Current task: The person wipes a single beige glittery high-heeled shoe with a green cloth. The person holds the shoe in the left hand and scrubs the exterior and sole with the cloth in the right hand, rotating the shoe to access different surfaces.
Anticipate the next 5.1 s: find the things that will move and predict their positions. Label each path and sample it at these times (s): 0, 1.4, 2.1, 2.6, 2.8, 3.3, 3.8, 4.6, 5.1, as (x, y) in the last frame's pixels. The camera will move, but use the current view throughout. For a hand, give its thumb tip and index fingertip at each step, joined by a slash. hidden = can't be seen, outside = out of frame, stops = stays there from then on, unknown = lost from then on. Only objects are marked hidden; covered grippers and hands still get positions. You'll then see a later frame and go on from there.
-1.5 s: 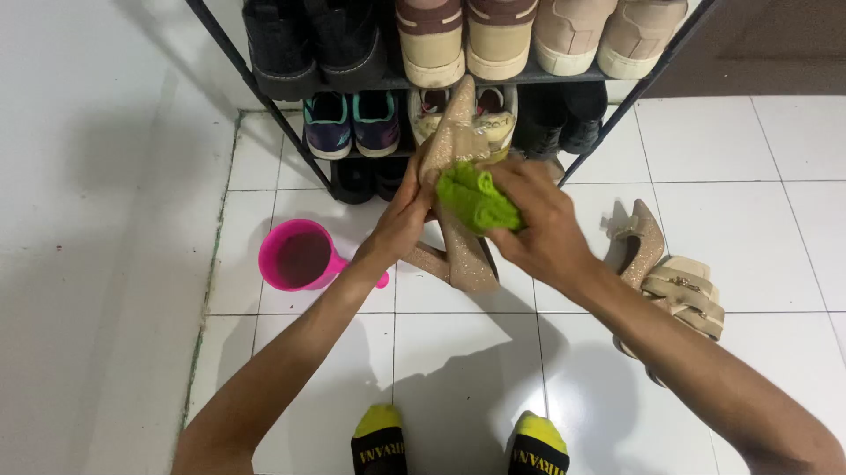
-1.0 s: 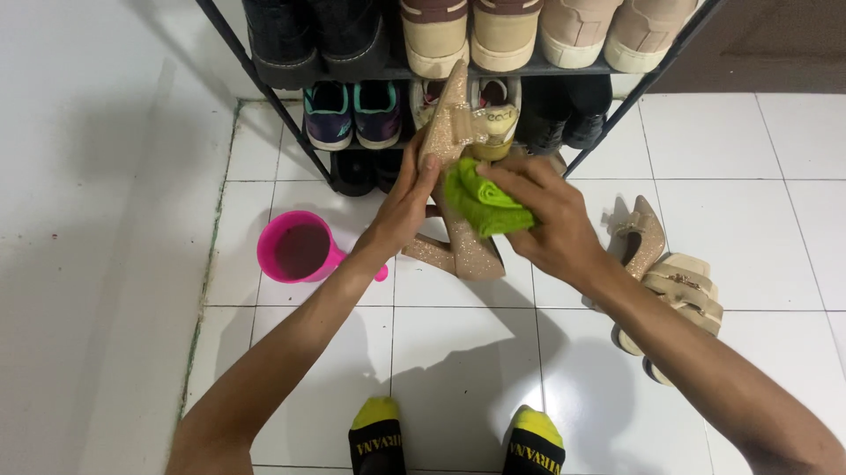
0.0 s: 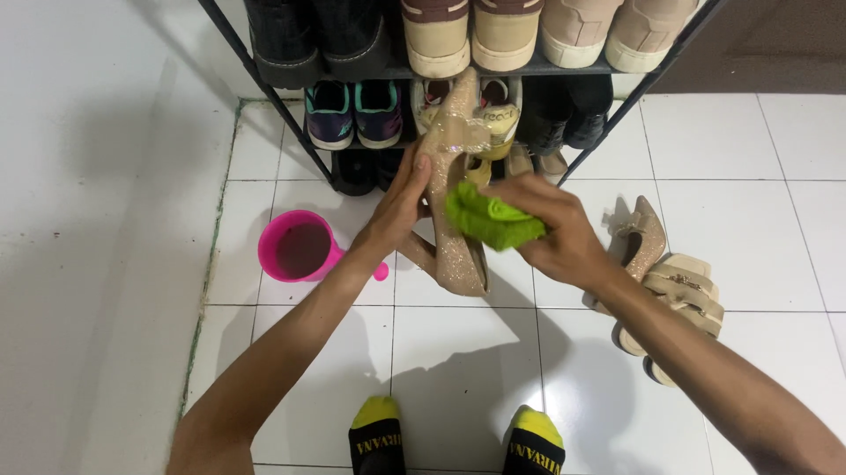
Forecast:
beige glittery high-heeled shoe: (451, 182) (444, 186) (445, 184) (444, 184) (448, 188) (441, 172) (433, 162) stops
green cloth: (492, 218) (472, 201) (479, 194) (479, 209) (486, 201) (487, 206) (517, 202) (514, 210) (502, 199)
left hand: (419, 153)/(426, 132) (424, 149)/(437, 132) (410, 152)/(421, 140) (429, 155)/(440, 150) (457, 167)/(451, 145) (415, 143)/(439, 139) (413, 133)/(393, 114) (438, 165)/(417, 137) (421, 159)/(427, 148)
right hand: (500, 223)/(482, 188) (488, 207)/(472, 178) (499, 200)/(485, 170) (496, 217)/(483, 191) (501, 209)/(489, 177) (497, 217)/(487, 188) (516, 208)/(506, 180) (520, 210)/(507, 185) (486, 225)/(493, 187)

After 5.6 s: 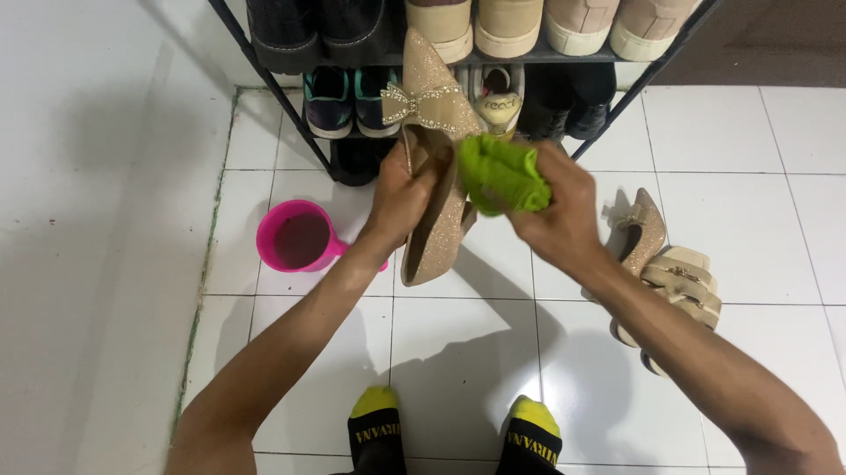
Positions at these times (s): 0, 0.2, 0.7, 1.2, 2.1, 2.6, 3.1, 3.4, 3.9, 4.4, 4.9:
beige glittery high-heeled shoe: (440, 153) (439, 148) (439, 153) (441, 156) (440, 157) (444, 165) (448, 167) (456, 169) (447, 161) (431, 147) (432, 145)
green cloth: (502, 174) (493, 205) (503, 184) (517, 166) (512, 178) (521, 161) (521, 152) (530, 139) (510, 171) (454, 254) (452, 267)
left hand: (446, 148)/(443, 140) (435, 150)/(436, 139) (436, 159)/(445, 141) (432, 166)/(441, 144) (437, 159)/(437, 147) (446, 168)/(446, 134) (449, 168)/(449, 138) (446, 166)/(453, 161) (437, 160)/(437, 169) (422, 150)/(424, 144) (422, 148)/(422, 140)
right hand: (500, 188)/(500, 155) (490, 216)/(487, 188) (499, 197)/(499, 168) (508, 175)/(519, 141) (504, 190)/(510, 158) (507, 166)/(519, 143) (506, 157)/(521, 131) (523, 141)/(533, 117) (508, 173)/(515, 142) (461, 259)/(448, 231) (467, 272)/(447, 244)

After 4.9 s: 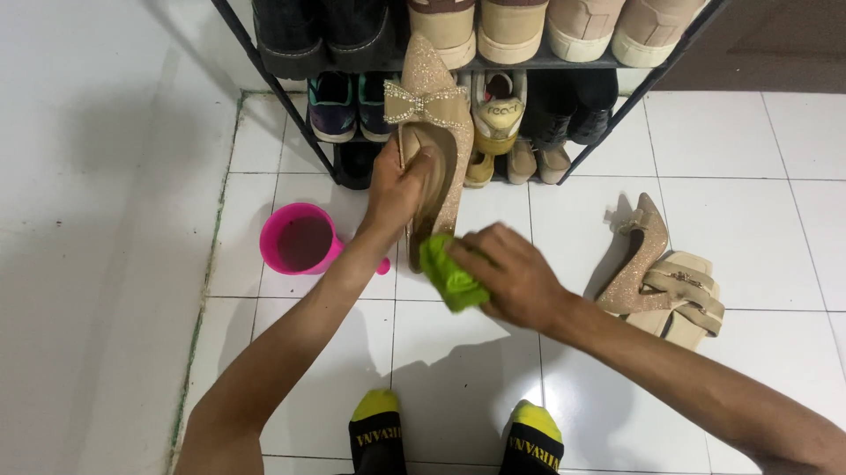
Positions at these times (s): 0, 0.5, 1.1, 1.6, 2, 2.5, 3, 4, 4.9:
green cloth: (453, 272) (465, 247) (472, 258) (482, 226) (472, 263) (492, 207) (506, 188) (485, 229) (469, 272)
right hand: (468, 276)/(448, 248) (477, 253)/(464, 219) (480, 269)/(471, 228) (480, 243)/(484, 217) (471, 273)/(478, 265) (476, 218)/(492, 197) (492, 189)/(506, 171) (471, 245)/(485, 209) (479, 275)/(463, 250)

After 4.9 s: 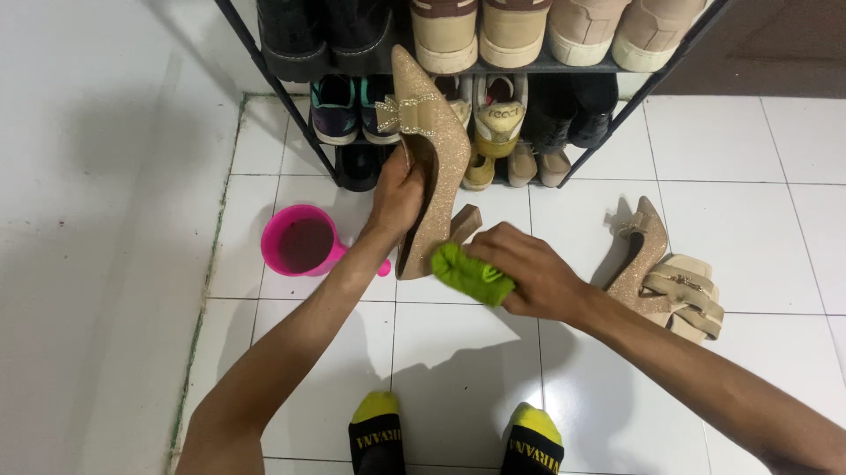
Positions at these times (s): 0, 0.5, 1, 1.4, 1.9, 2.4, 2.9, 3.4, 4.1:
green cloth: (471, 273) (505, 174) (466, 274) (487, 200) (456, 252) (468, 225) (460, 257) (486, 204) (495, 198)
left hand: (418, 160)/(434, 147) (422, 167)/(438, 159) (426, 155)/(439, 152) (427, 161)/(437, 162) (417, 153)/(428, 160) (423, 157)/(432, 166) (420, 151)/(431, 156) (422, 154)/(430, 156) (427, 154)/(434, 162)
right hand: (480, 276)/(465, 251) (507, 185)/(509, 151) (473, 279)/(457, 253) (488, 213)/(491, 175) (462, 259)/(452, 226) (477, 234)/(472, 204) (468, 268)/(459, 236) (490, 218)/(491, 182) (497, 211)/(498, 172)

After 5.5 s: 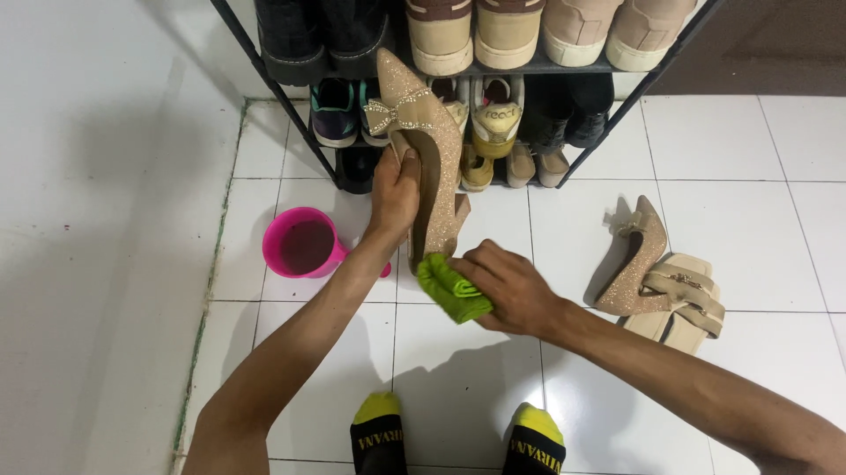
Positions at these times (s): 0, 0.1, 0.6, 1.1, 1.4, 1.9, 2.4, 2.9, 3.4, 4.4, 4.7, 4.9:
beige glittery high-heeled shoe: (430, 158) (428, 157) (434, 159) (442, 161) (452, 172) (453, 176) (454, 174) (455, 175) (456, 180) (461, 182) (448, 178) (456, 183)
green cloth: (453, 288) (467, 278) (457, 278) (467, 262) (479, 221) (467, 195) (458, 233) (462, 220) (466, 205) (469, 198) (454, 232) (460, 219)
left hand: (407, 149)/(417, 148) (403, 149)/(415, 144) (415, 153)/(421, 148) (424, 151)/(422, 143) (445, 153)/(418, 137) (441, 158)/(442, 127) (437, 162)/(439, 149) (442, 164)/(440, 150) (444, 162)/(432, 154) (446, 164)/(444, 158) (434, 167)/(425, 160) (444, 174)/(433, 160)
right hand: (455, 296)/(448, 263) (466, 288)/(462, 256) (454, 288)/(451, 256) (468, 274)/(466, 242) (473, 232)/(489, 190) (468, 207)/(486, 177) (456, 243)/(471, 218) (464, 232)/(478, 205) (469, 214)/(484, 193) (470, 209)/(482, 177) (455, 244)/(465, 222) (457, 224)/(474, 205)

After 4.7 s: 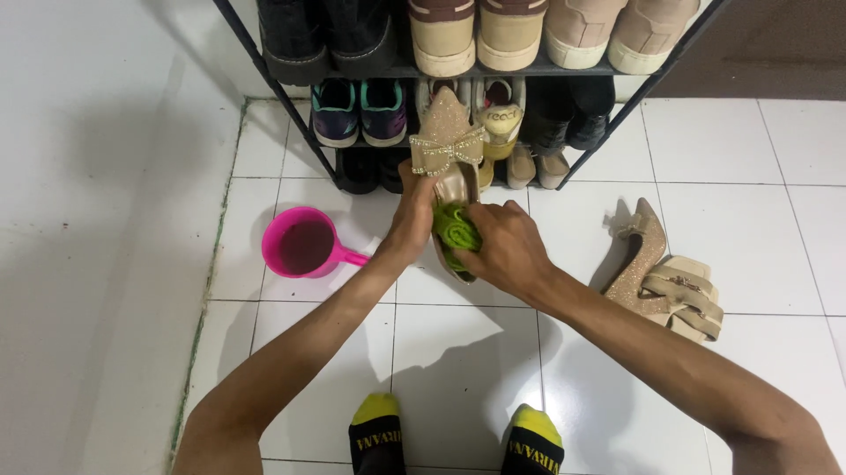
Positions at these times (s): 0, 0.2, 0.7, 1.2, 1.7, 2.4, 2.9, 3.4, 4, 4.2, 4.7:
beige glittery high-heeled shoe: (451, 181) (458, 186) (446, 178) (457, 174) (457, 161) (442, 155) (454, 162) (459, 170) (456, 164) (444, 156) (442, 152)
green cloth: (456, 235) (462, 222) (452, 229) (469, 192) (468, 208) (459, 206) (468, 193) (478, 182) (479, 176) (469, 190) (513, 172)
left hand: (437, 170)/(428, 162) (447, 176)/(435, 163) (431, 173)/(424, 162) (431, 151)/(438, 131) (435, 147)/(440, 139) (414, 141)/(419, 128) (425, 145)/(433, 131) (451, 143)/(442, 122) (438, 132)/(419, 125) (426, 132)/(426, 113) (428, 134)/(404, 118)
right hand: (457, 246)/(467, 224) (459, 227)/(476, 208) (455, 239)/(470, 215) (471, 200)/(489, 179) (473, 223)/(475, 188) (459, 227)/(473, 206) (473, 219)/(483, 190) (484, 197)/(497, 168) (477, 186)/(496, 161) (473, 212)/(483, 184) (513, 182)/(533, 147)

